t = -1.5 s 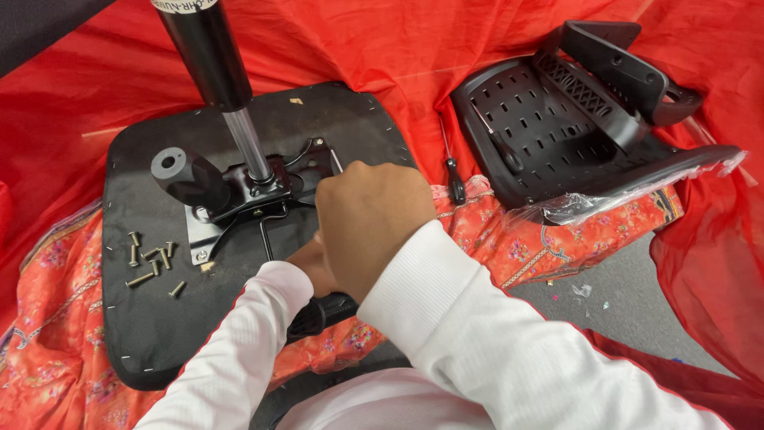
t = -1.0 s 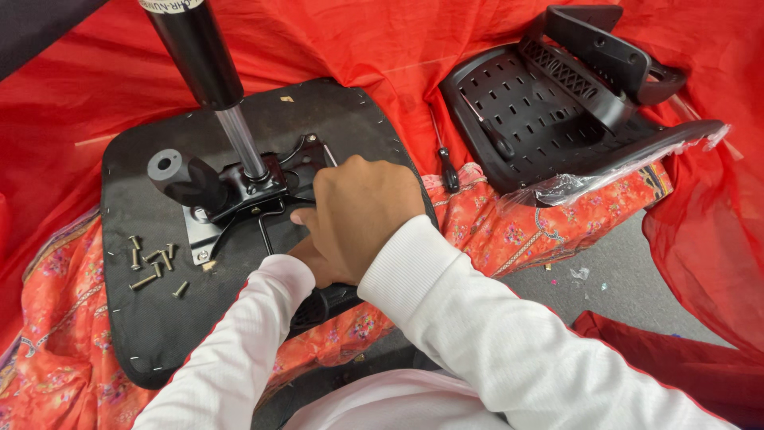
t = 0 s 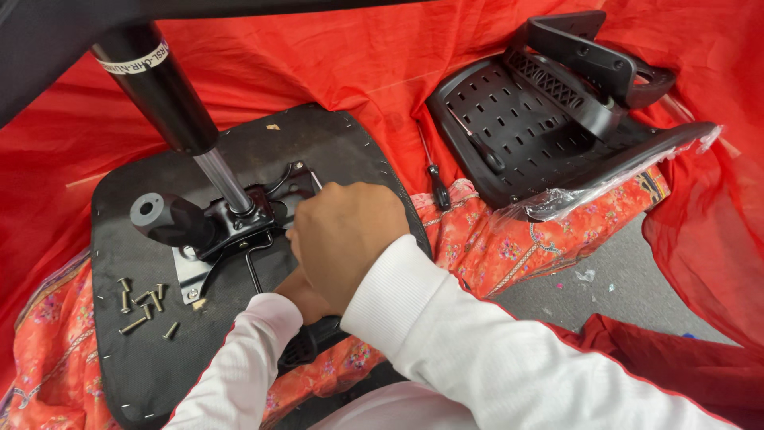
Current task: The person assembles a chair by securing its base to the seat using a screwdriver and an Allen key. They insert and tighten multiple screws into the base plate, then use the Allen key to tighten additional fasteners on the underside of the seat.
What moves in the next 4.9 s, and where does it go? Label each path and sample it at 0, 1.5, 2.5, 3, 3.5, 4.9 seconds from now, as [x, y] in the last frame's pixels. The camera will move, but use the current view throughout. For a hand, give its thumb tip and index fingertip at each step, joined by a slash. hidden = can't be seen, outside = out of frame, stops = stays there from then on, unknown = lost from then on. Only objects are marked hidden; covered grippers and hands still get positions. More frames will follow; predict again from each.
black-handled screwdriver: hidden [315, 253] [319, 236] [299, 227] [324, 234] hidden
left hand: [350, 303]/[354, 268] [299, 248]/[309, 211] [354, 224]/[341, 230] [307, 222]/[324, 206] [350, 226]/[327, 204] [336, 216]/[329, 198]
right hand: [295, 241]/[324, 241] [365, 184]/[391, 222] [386, 261]/[376, 235] [386, 260]/[377, 235] [384, 256]/[384, 227] [389, 253]/[384, 233]

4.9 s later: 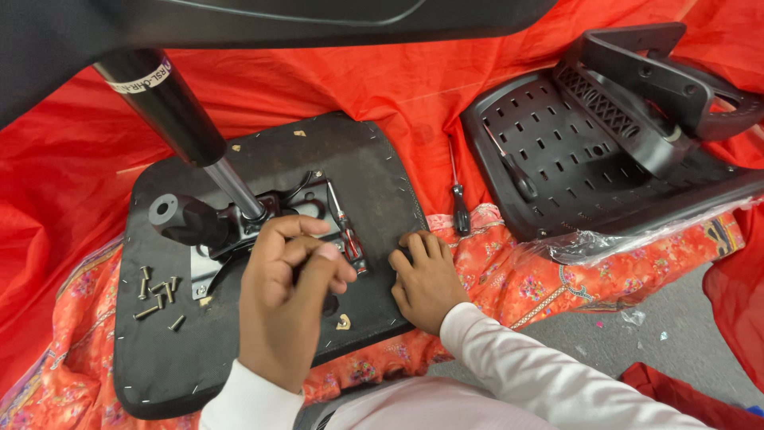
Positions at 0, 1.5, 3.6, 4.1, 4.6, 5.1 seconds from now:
left hand: [328, 254]/[325, 234] [369, 293]/[364, 269] unknown
right hand: [399, 282]/[396, 261] [409, 284]/[402, 277] [314, 331]/[330, 298] [320, 336]/[323, 308] [311, 340]/[320, 309] [309, 329]/[315, 307]

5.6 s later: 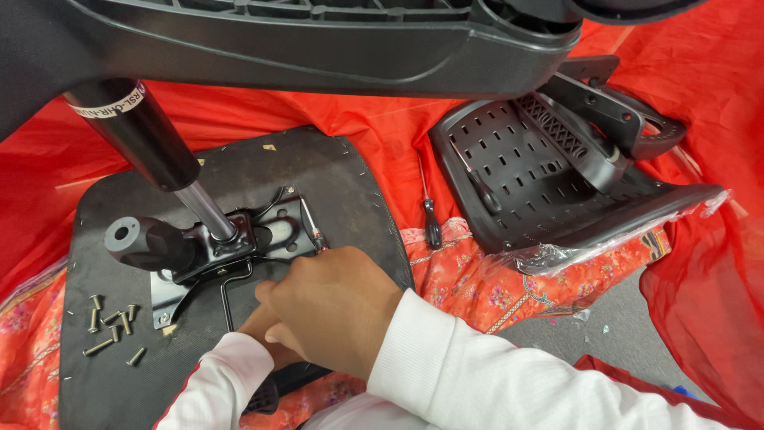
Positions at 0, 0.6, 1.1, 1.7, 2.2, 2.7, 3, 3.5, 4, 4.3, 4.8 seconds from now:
right hand: [281, 336]/[287, 311] [272, 356]/[270, 333] [293, 346]/[268, 327] [299, 354]/[265, 330] [294, 352]/[262, 332] [297, 351]/[269, 331] [296, 358]/[266, 332] [295, 357]/[265, 334] [293, 366]/[262, 338] [280, 340]/[283, 325] [272, 339]/[279, 317]

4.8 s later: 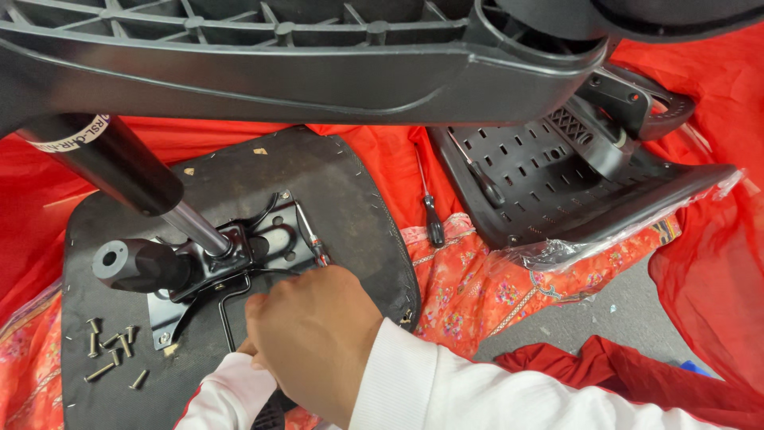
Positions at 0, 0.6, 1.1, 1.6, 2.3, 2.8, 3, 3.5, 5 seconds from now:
right hand: [269, 355]/[276, 331] [303, 384]/[273, 346] [305, 378]/[277, 344] [306, 351]/[288, 323] [276, 341]/[278, 292] [295, 350]/[280, 329] [289, 329]/[302, 299] [268, 341]/[280, 304] [273, 356]/[281, 313]

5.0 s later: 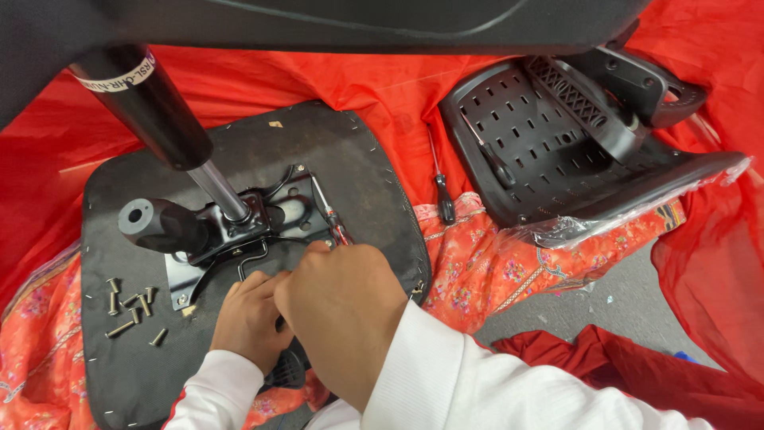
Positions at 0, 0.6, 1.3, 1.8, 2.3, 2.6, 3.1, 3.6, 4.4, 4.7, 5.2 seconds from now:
left hand: [295, 318]/[297, 293] [296, 317]/[298, 307] [293, 318]/[296, 312] [292, 315]/[294, 310] [291, 312]/[296, 311] [291, 314]/[297, 313] [296, 312]/[298, 304] [294, 313]/[299, 306] [307, 342]/[309, 286] [311, 341]/[309, 293] [313, 346]/[305, 310]
right hand: [290, 327]/[298, 286] [303, 302]/[297, 280] [306, 302]/[328, 282] [292, 292]/[329, 273] [325, 299]/[343, 266] [320, 307]/[324, 276] [289, 321]/[321, 292] [290, 303]/[327, 270] [300, 308]/[333, 274] [311, 315]/[319, 283] [289, 308]/[327, 277]

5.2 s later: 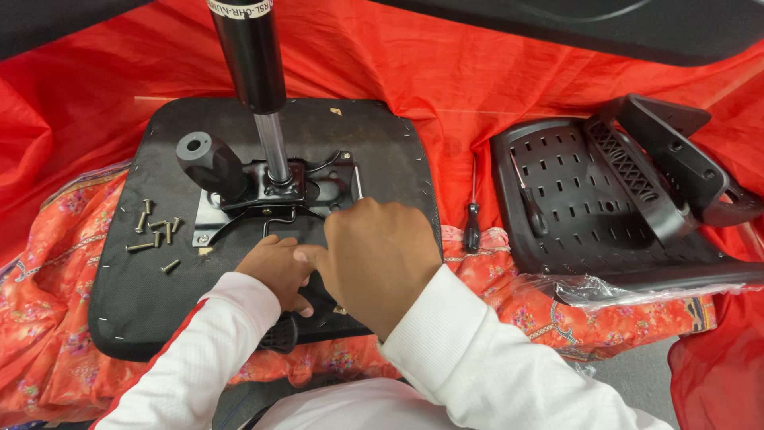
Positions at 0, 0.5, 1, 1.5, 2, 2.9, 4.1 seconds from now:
left hand: [304, 318]/[306, 283] [306, 314]/[309, 282] [305, 312]/[319, 274] [304, 313]/[310, 278] [304, 313]/[310, 278] [315, 302]/[312, 279] [318, 315]/[299, 300]
right hand: [304, 260]/[346, 244] [306, 270]/[342, 252] [335, 278]/[345, 246] [305, 272]/[351, 256] [310, 281]/[348, 247] [332, 278]/[332, 244] [307, 277]/[342, 249]

